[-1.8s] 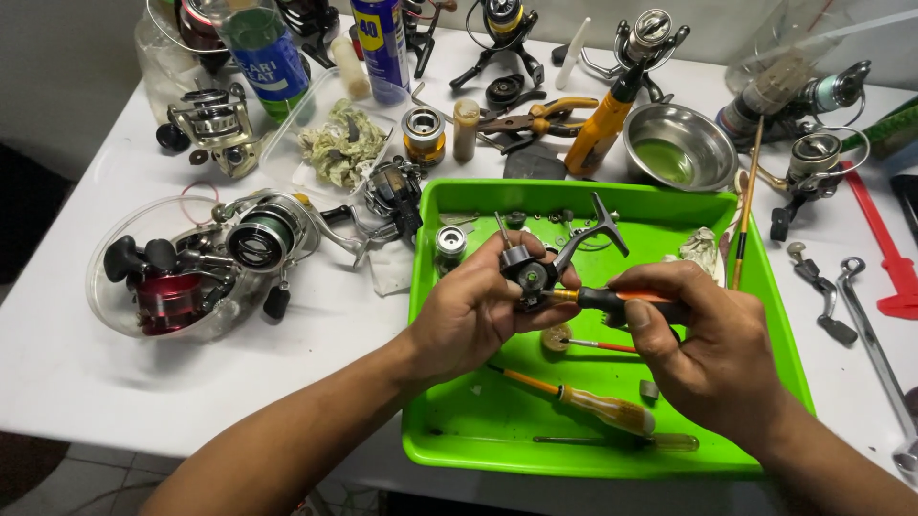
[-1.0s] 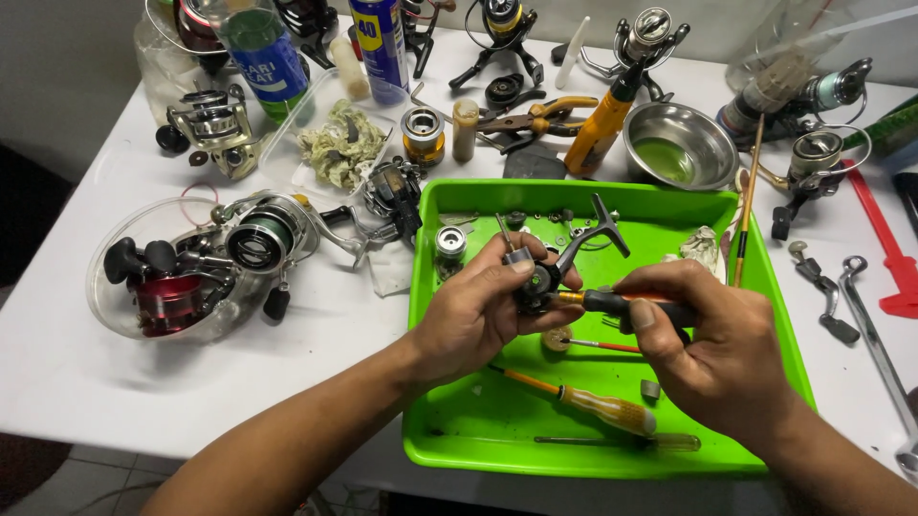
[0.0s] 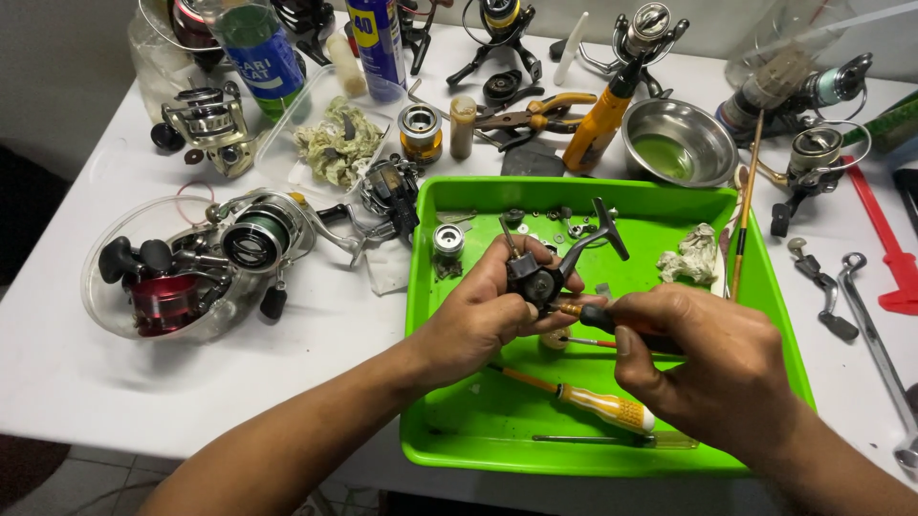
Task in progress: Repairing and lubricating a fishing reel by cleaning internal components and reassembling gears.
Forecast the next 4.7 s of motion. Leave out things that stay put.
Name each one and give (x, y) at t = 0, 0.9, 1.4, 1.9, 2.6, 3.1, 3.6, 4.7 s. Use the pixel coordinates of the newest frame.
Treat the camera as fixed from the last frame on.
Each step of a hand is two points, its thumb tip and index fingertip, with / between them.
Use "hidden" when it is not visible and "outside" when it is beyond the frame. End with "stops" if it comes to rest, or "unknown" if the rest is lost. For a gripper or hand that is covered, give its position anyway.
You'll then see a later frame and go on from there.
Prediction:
dark gray spinning reel body: (538, 284) (539, 284) (536, 282) (529, 274) (525, 266) (482, 221) (514, 258) (545, 305)
small black and orange screwdriver: (608, 320) (605, 323) (602, 331) (591, 328) (580, 321) (633, 282) (653, 273) (655, 312)
left hand: (528, 316)/(548, 265) (544, 309)/(548, 264) (550, 302)/(547, 267) (545, 297)/(539, 261) (543, 282)/(545, 263) (491, 231)/(492, 213) (496, 238)/(514, 232) (537, 275)/(551, 278)
right hand: (620, 327)/(609, 310) (615, 331)/(607, 317) (604, 349)/(602, 330) (583, 344)/(606, 322) (567, 341)/(592, 323) (622, 301)/(624, 274) (659, 296)/(666, 269) (649, 273)/(620, 276)

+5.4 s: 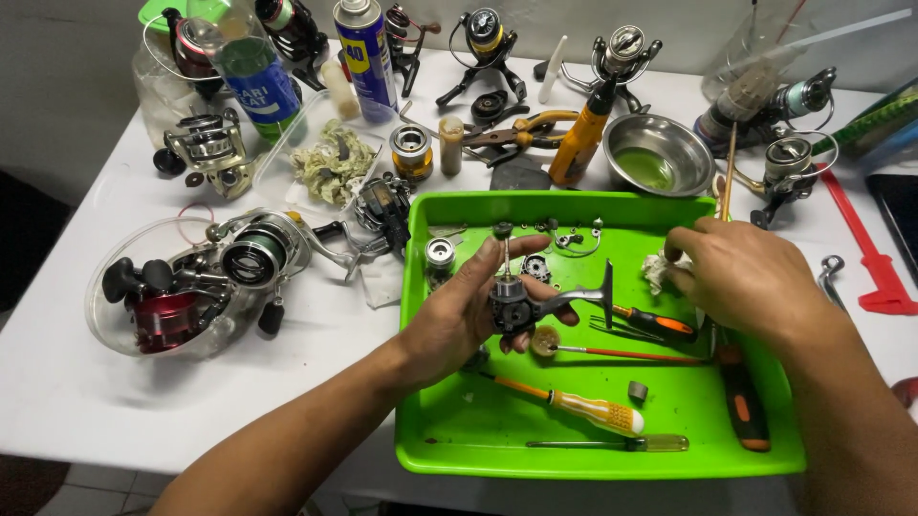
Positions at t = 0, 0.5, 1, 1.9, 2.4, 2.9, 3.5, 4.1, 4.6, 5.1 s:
dark gray spinning reel body: (516, 310) (521, 314) (533, 362) (493, 287) (529, 322) (558, 297) (565, 328) (530, 277) (533, 279) (539, 298)
small black and orange screwdriver: (654, 322) (654, 322) (654, 322) (654, 322) (654, 322) (654, 322) (646, 320) (640, 318) (674, 301) (645, 332)
crumpled stained white rag: (663, 269) (660, 263) (622, 279) (666, 268) (645, 265) stops
left hand: (490, 243)/(549, 247) (496, 250)/(558, 255) (528, 300)/(592, 278) (470, 228)/(519, 211) (507, 267)/(559, 248) (495, 235)/(488, 290) (543, 310)/(595, 300) (516, 291)/(532, 253) (529, 301)/(537, 257) (547, 336)/(544, 273)
right hand: (668, 277)/(679, 253) (667, 263)/(683, 258) (642, 280)/(641, 262) (668, 247)/(675, 221) (607, 280)/(624, 333) (634, 240)/(621, 288) (616, 257)/(613, 316) (647, 320)/(654, 298) (657, 319)/(659, 293) (629, 351)/(617, 326)

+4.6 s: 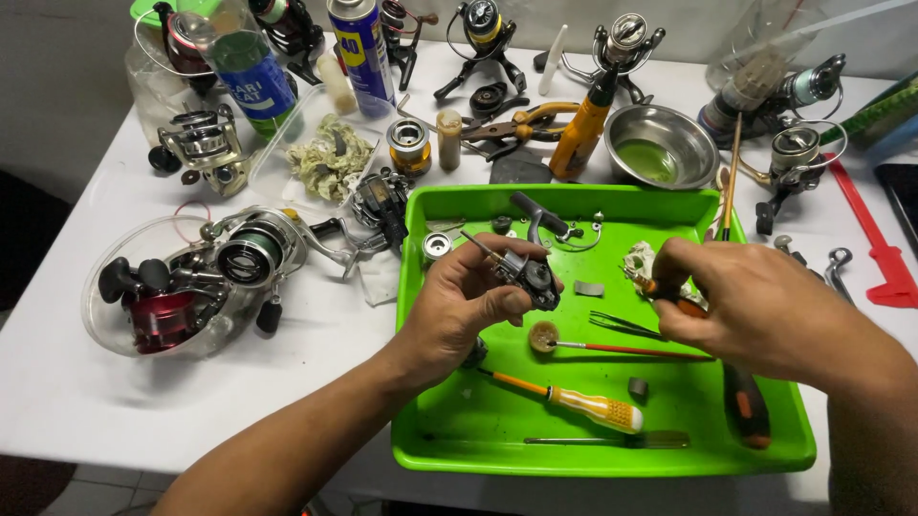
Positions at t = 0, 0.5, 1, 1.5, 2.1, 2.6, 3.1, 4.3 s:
dark gray spinning reel body: (532, 277) (539, 296) (541, 300) (541, 301) (541, 300) (542, 288) (515, 261) (491, 247)
small black and orange screwdriver: (677, 298) (647, 330) (648, 334) (647, 335) (641, 338) (659, 326) (669, 270) hidden
thin red paintbrush: (630, 350) (630, 350) (630, 350) (630, 350) (630, 350) (630, 350) (630, 350) (668, 295)
left hand: (529, 299)/(537, 254) (547, 335)/(543, 271) (552, 340)/(542, 271) (552, 339)/(543, 272) (550, 336)/(538, 274) (542, 317)/(556, 246) (508, 271)/(525, 207) (462, 229)/(502, 193)
right hand: (660, 316)/(662, 290) (631, 349)/(619, 324) (627, 350)/(615, 321) (624, 351)/(615, 323) (623, 353)/(616, 324) (647, 338)/(636, 306) (664, 279)/(694, 266) (648, 307)/(627, 307)

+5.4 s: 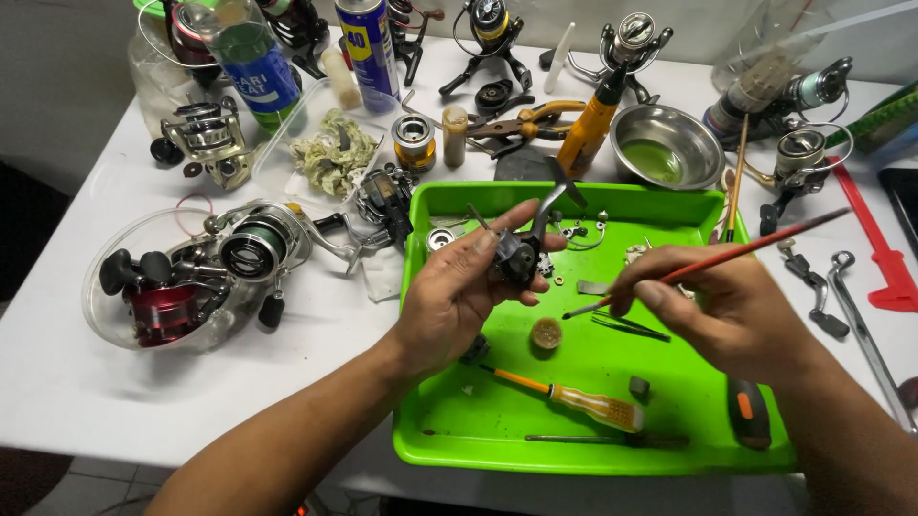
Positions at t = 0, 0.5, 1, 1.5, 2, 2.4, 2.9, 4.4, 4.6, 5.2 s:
dark gray spinning reel body: (518, 257) (539, 293) (542, 287) (541, 277) (543, 282) (531, 262) (470, 216) (474, 223) stops
thin red paintbrush: (710, 261) (742, 284) (743, 322) (733, 378) (735, 396) (766, 384) (652, 290) (600, 357) stops
gray reel side cover: (544, 264) (544, 264) (544, 264) (544, 264) (544, 264) (544, 264) (544, 264) (544, 264) (544, 264) (520, 264)
left hand: (490, 239)/(534, 207) (518, 272)/(569, 242) (517, 272)/(562, 230) (529, 286)/(531, 196) (547, 304)/(534, 197) (510, 260)/(512, 197) (446, 208)/(456, 187) (447, 208)/(457, 194) (445, 208)/(455, 192) (444, 214)/(463, 190)
right hand: (643, 291)/(616, 292) (677, 291)/(636, 281) (662, 312)/(626, 299) (637, 334)/(614, 309) (635, 345)/(613, 316) (667, 316)/(641, 312) (657, 312)/(609, 258) (613, 377)/(620, 348) (610, 373)/(613, 331) (534, 277)/(521, 257)

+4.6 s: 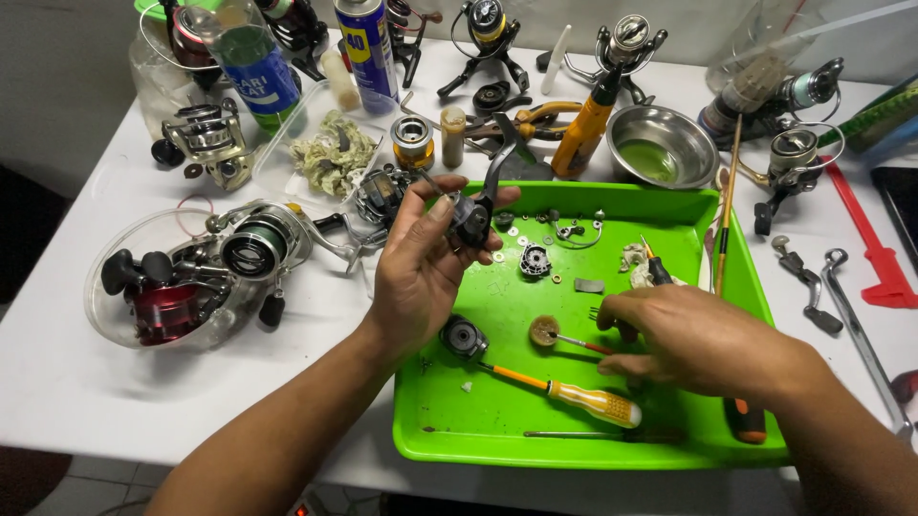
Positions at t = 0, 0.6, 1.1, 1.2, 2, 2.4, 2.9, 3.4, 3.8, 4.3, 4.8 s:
dark gray spinning reel body: (472, 221) (472, 225) (515, 253) (527, 262) (536, 267) (535, 270) (534, 270) (531, 270) (533, 271) (539, 265) (516, 252)
gray reel side cover: (534, 261) (520, 262) (557, 241) (540, 263) (537, 268) (540, 273) (540, 271) (539, 270) (536, 272) (544, 268) (521, 256)
left hand: (445, 206)/(455, 191) (443, 212)/(462, 189) (482, 243)/(518, 202) (493, 257)/(534, 211) (522, 294)/(543, 221) (534, 297)/(546, 220) (533, 297)/(545, 223) (536, 294)/(547, 223) (531, 293)/(536, 208) (538, 296)/(539, 213) (513, 255)/(540, 231)
right hand: (607, 370)/(610, 329) (532, 276)/(519, 257) (569, 291)/(593, 233) (552, 308)/(579, 260) (543, 302)/(557, 267) (539, 301)/(557, 274) (537, 300)/(554, 277) (534, 292)/(550, 275) (565, 289)/(553, 277) (560, 290)/(540, 280) (587, 266)/(575, 254)

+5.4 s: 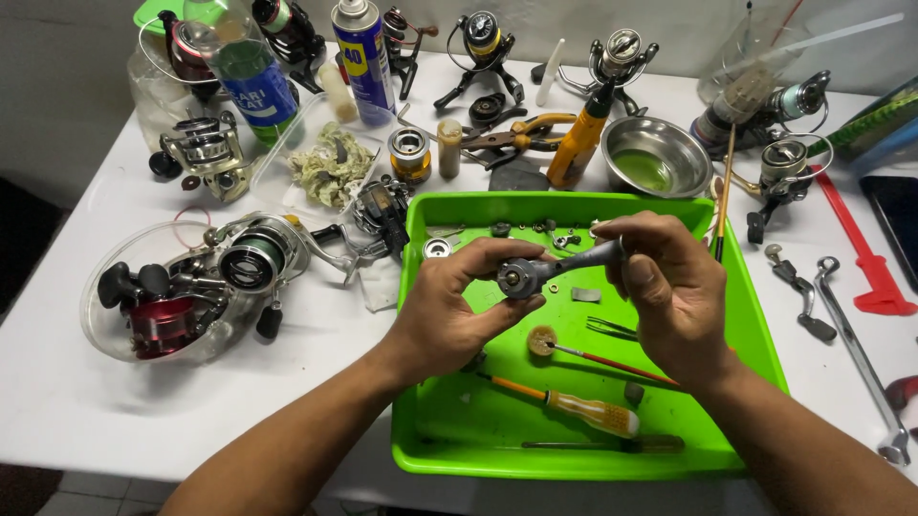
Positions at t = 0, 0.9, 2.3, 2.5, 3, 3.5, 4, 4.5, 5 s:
dark gray spinning reel body: (525, 277) (529, 295) (523, 283) (516, 299) (520, 307) (522, 299) stops
small black and orange screwdriver: (663, 295) (663, 295) (663, 295) (663, 295) (663, 295) (663, 295) (672, 280) (743, 376) (691, 326)
gray reel side cover: (526, 287) (530, 306) (524, 284) (518, 301) (521, 310) (521, 297) stops
left hand: (540, 303)/(542, 252) (531, 307)/(541, 267) (517, 250)/(487, 194) (496, 233)/(468, 185) (513, 247)/(497, 216) (518, 259)/(522, 234) (519, 262)/(524, 248) stops
right hand: (634, 262)/(602, 234) (589, 259)/(571, 262) (576, 237)/(571, 260) (566, 252)/(571, 276) (569, 273)/(589, 294) (683, 298)/(683, 287) (676, 298)/(697, 302) (735, 395)/(773, 396) (676, 337)/(723, 326)

